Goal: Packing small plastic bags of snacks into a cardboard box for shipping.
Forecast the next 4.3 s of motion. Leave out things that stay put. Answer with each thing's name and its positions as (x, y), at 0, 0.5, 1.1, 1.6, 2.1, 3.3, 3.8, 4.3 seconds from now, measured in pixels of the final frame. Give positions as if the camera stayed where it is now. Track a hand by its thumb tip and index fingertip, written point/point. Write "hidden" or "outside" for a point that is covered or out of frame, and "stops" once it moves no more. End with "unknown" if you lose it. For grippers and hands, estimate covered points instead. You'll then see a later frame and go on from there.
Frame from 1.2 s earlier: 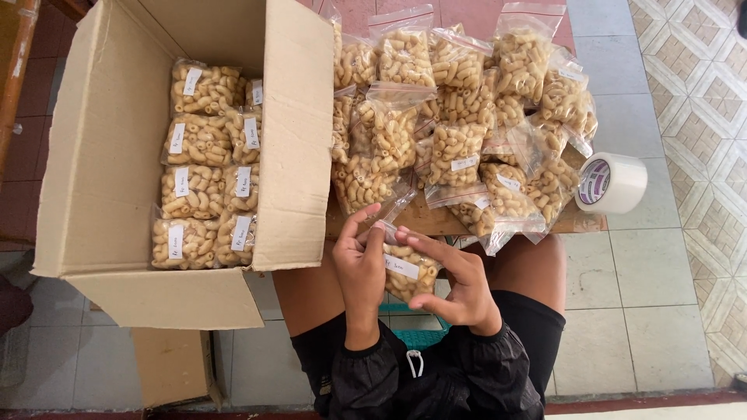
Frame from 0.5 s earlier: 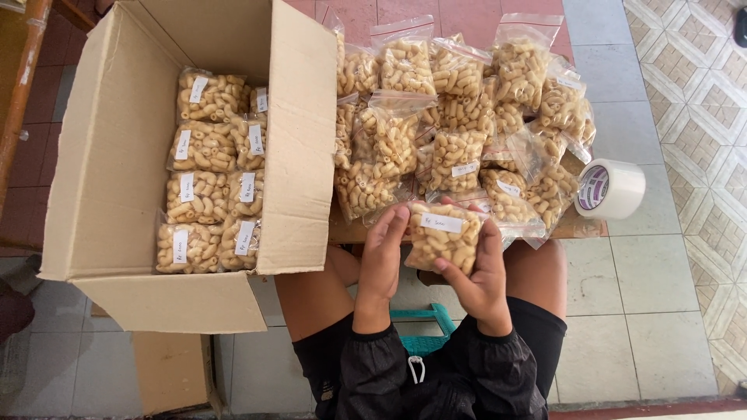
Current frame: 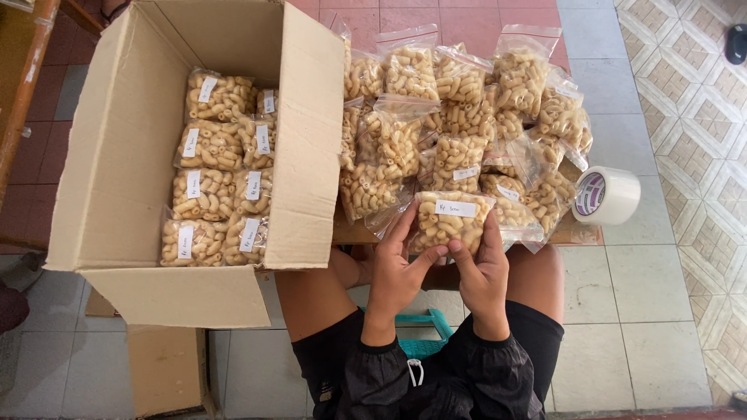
labeled clear plastic bag of snacks: (452, 223) (441, 219) (395, 138) (193, 75) (206, 63) (256, 85) (264, 93) (269, 96)
left hand: (445, 246)/(415, 198) (437, 247)/(401, 193) (308, 234)/(281, 168) (220, 205)/(149, 158) (228, 207)/(158, 164) (235, 211)/(171, 165) (236, 209)/(172, 166) (240, 203)/(176, 161)
right hand: (460, 244)/(491, 207) (453, 231)/(477, 193) (409, 158)/(424, 92) (221, 88)/(197, 35) (223, 68)/(201, 41) (254, 64)/(251, 52) (256, 65)/(266, 64) (275, 98)/(285, 88)

